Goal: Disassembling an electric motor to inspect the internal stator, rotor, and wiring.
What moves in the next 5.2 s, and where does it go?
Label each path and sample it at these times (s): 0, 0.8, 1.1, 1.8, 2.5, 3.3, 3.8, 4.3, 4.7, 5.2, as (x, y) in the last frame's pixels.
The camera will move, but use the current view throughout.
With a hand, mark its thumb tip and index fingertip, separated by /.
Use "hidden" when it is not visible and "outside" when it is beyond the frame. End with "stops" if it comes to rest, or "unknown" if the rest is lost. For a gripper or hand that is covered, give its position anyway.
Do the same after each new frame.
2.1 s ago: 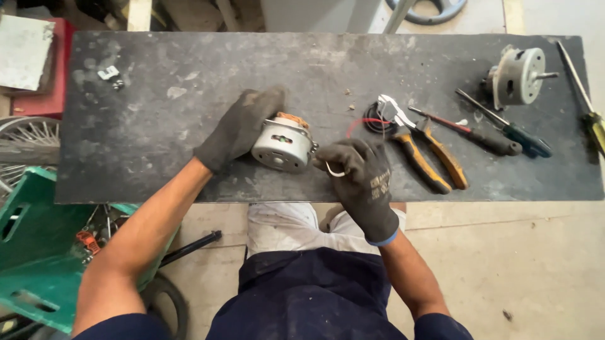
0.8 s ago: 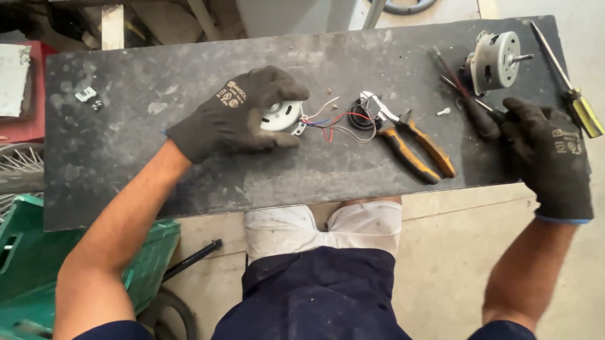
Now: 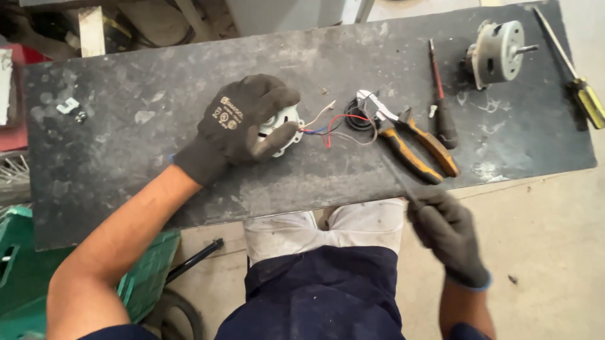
silver electric motor with colored wires: (279, 129) (273, 132) (274, 131) (270, 146) (271, 145) (271, 140) (275, 144) stops
green-handled screwdriver: (412, 196) (337, 215) (342, 215) (333, 186) (316, 188) (306, 179) (327, 172) (311, 185) (320, 181) (314, 179)
left hand: (294, 129)/(294, 98) (293, 150)/(295, 108) (291, 144)/(291, 106) (284, 155)/(293, 122) (286, 154)/(291, 122) (276, 148)/(283, 113) (286, 149)/(287, 115) (282, 151)/(283, 115) (288, 153)/(285, 117) (290, 157)/(282, 114)
right hand: (422, 208)/(410, 198) (340, 223)/(321, 202) (346, 223)/(330, 202) (344, 209)/(337, 185) (325, 224)/(321, 188) (315, 212)/(311, 181) (346, 202)/(329, 174) (317, 216)/(315, 185) (331, 214)/(322, 181) (320, 214)/(315, 182)

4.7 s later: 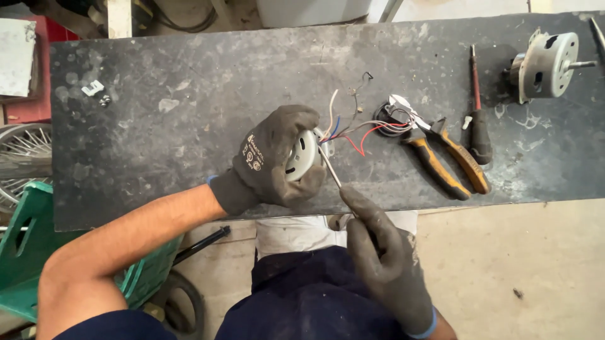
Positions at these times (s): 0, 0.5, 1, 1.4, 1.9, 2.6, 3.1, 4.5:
silver electric motor with colored wires: (302, 155) (303, 154) (304, 156) (307, 157) (309, 159) (307, 155) (300, 147) (324, 150)
green-handled screwdriver: (343, 191) (336, 188) (331, 190) (345, 186) (329, 188) (450, 156) (507, 130) (475, 115)
left hand: (313, 160)/(315, 124) (315, 165)/(311, 120) (316, 168)/(313, 121) (320, 169)/(315, 121) (319, 174)/(316, 124) (316, 170)/(319, 123) (311, 159)/(305, 96) (328, 150)/(337, 119)
right hand: (352, 227)/(345, 191) (340, 225)/(338, 192) (334, 222)/(334, 194) (353, 222)/(347, 187) (326, 223)/(333, 194) (449, 171)/(456, 156) (505, 132)/(506, 124) (340, 162)/(344, 145)

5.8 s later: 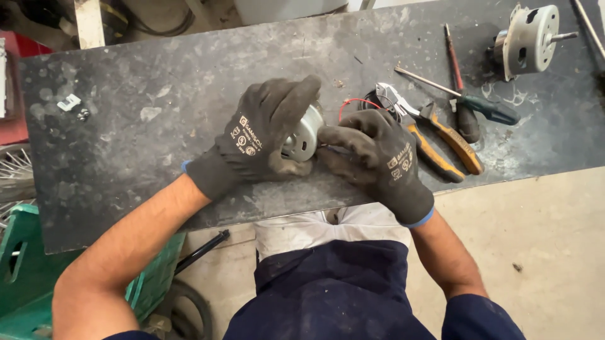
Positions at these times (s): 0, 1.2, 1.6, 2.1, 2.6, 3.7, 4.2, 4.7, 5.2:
silver electric motor with colored wires: (302, 135) (291, 131) (277, 133) (303, 154) (313, 165) (305, 153) (308, 153) (308, 151) (314, 160)
green-handled screwdriver: (460, 98) (488, 100) (416, 182) (385, 193) (389, 198) (349, 201) (365, 195) (369, 190) (346, 196)
left hand: (317, 161)/(314, 82) (288, 107)/(297, 87) (280, 131)/(275, 102) (330, 165)/(311, 140) (332, 169)/(322, 143) (325, 159)/(308, 127) (328, 159)/(313, 127) (327, 160)/(313, 126) (327, 163)/(320, 129)
right hand: (320, 148)/(324, 132) (513, 120)/(504, 90) (422, 194)/(418, 180) (389, 204)/(387, 187) (397, 209)/(391, 192) (350, 218)/(354, 197) (371, 210)/(370, 191) (379, 206)/(375, 196) (347, 218)/(354, 200)

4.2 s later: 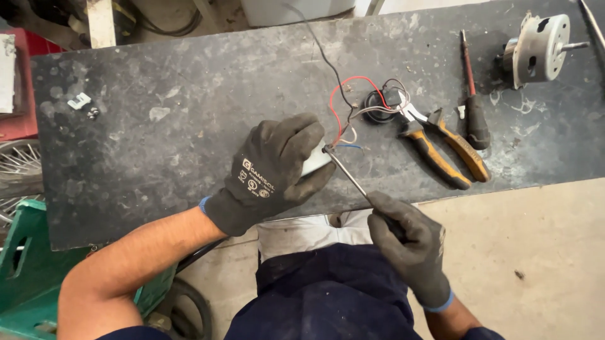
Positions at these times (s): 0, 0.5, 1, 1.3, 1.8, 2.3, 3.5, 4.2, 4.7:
silver electric motor with colored wires: (314, 158) (314, 156) (319, 165) (318, 163) (319, 161) (314, 156) (310, 158) (304, 147) (301, 149)
green-handled screwdriver: (370, 201) (374, 195) (353, 201) (371, 203) (376, 198) (345, 200) (375, 167) stops
orange-handled cutting pliers: (439, 139) (439, 139) (439, 139) (439, 139) (439, 139) (439, 139) (439, 139) (433, 143) (506, 162)
left hand: (333, 164)/(320, 132) (332, 165)/(319, 132) (332, 168)/(326, 135) (334, 166)/(324, 139) (331, 164)/(323, 136) (327, 160)/(314, 130) (324, 169)/(319, 130) (321, 159)/(309, 118) (320, 160)/(308, 118)
right hand: (375, 217)/(375, 197) (383, 212)/(379, 202) (351, 224)/(358, 206) (375, 226)/(374, 205) (383, 219)/(379, 200) (343, 221)/(351, 207) (337, 154)/(326, 140) (418, 167)/(437, 141) (490, 200)/(482, 179)

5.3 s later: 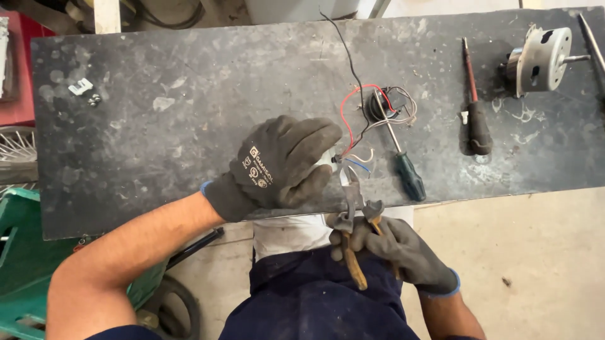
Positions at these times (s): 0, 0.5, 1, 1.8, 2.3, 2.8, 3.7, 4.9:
silver electric motor with colored wires: (325, 160) (327, 162) (329, 166) (327, 169) (280, 152) (271, 153) (267, 152) (288, 145)
orange-handled cutting pliers: (361, 223) (366, 217) (369, 215) (351, 229) (360, 230) (324, 221) (312, 221) (439, 117)
round black plastic part with wires: (382, 106) (382, 106) (382, 106) (382, 106) (370, 125) (380, 130) stops
left hand: (329, 168)/(336, 132) (329, 171)/(339, 136) (330, 177)/(341, 143) (320, 172)/(337, 147) (263, 133)/(290, 134) (259, 133)/(281, 137) (258, 130)/(282, 136) (275, 114)/(305, 115)
right hand: (373, 241)/(336, 222) (381, 231)/(369, 242) (382, 234)/(357, 217) (342, 251)/(331, 243) (354, 248)/(334, 222) (327, 241)/(312, 247) (307, 229)/(289, 232) (429, 143)/(452, 144)

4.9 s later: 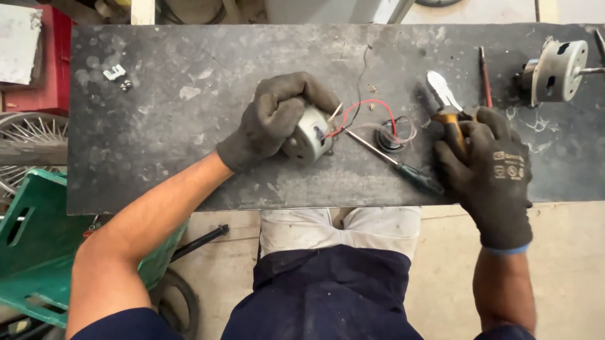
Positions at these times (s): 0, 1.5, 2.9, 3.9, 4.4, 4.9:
left hand: (299, 104)/(327, 106) (321, 79)/(335, 98) (334, 94)/(307, 123) (328, 126)/(349, 111) (324, 111)/(346, 116) (336, 118)/(344, 107)
right hand: (444, 143)/(467, 144) (332, 142)/(334, 132) (334, 123)/(343, 129) (340, 130)/(342, 131) (340, 131)/(341, 131) (338, 125)/(340, 122)

